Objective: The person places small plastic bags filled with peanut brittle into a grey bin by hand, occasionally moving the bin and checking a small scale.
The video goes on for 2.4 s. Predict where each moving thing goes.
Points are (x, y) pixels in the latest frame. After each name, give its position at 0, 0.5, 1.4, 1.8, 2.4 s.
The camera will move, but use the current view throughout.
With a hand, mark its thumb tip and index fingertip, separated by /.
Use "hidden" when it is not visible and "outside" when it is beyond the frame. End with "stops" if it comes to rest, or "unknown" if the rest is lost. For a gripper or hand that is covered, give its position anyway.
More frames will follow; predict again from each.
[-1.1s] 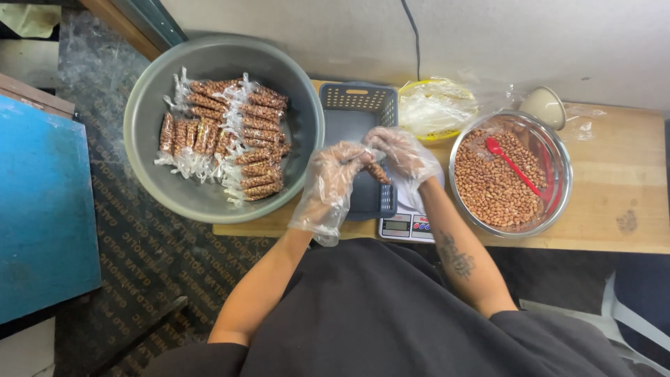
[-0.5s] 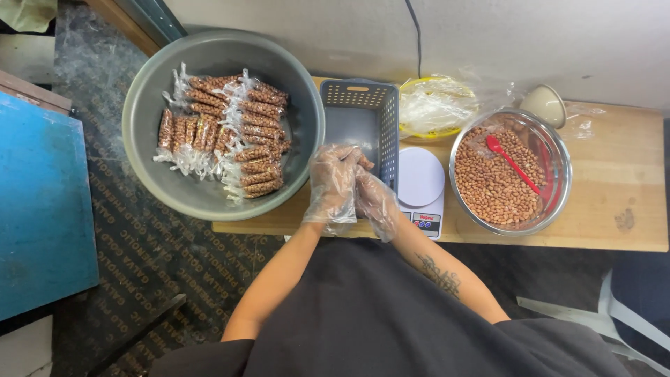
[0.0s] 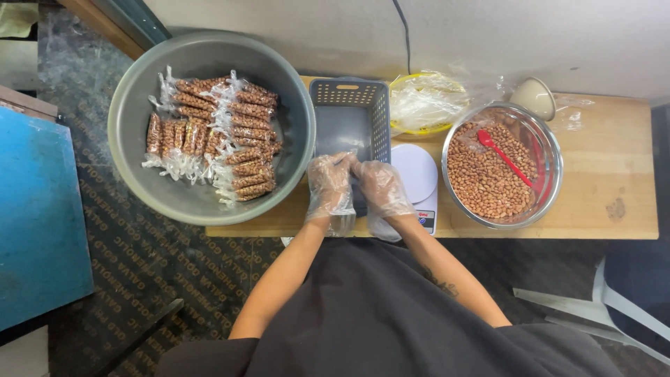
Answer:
small clear bag of peanuts: (353, 164) (361, 167) (355, 178) stops
right hand: (361, 176)/(359, 179) (381, 166)/(384, 164) (352, 167)/(347, 156) (359, 164)/(356, 158) (356, 160)/(352, 158)

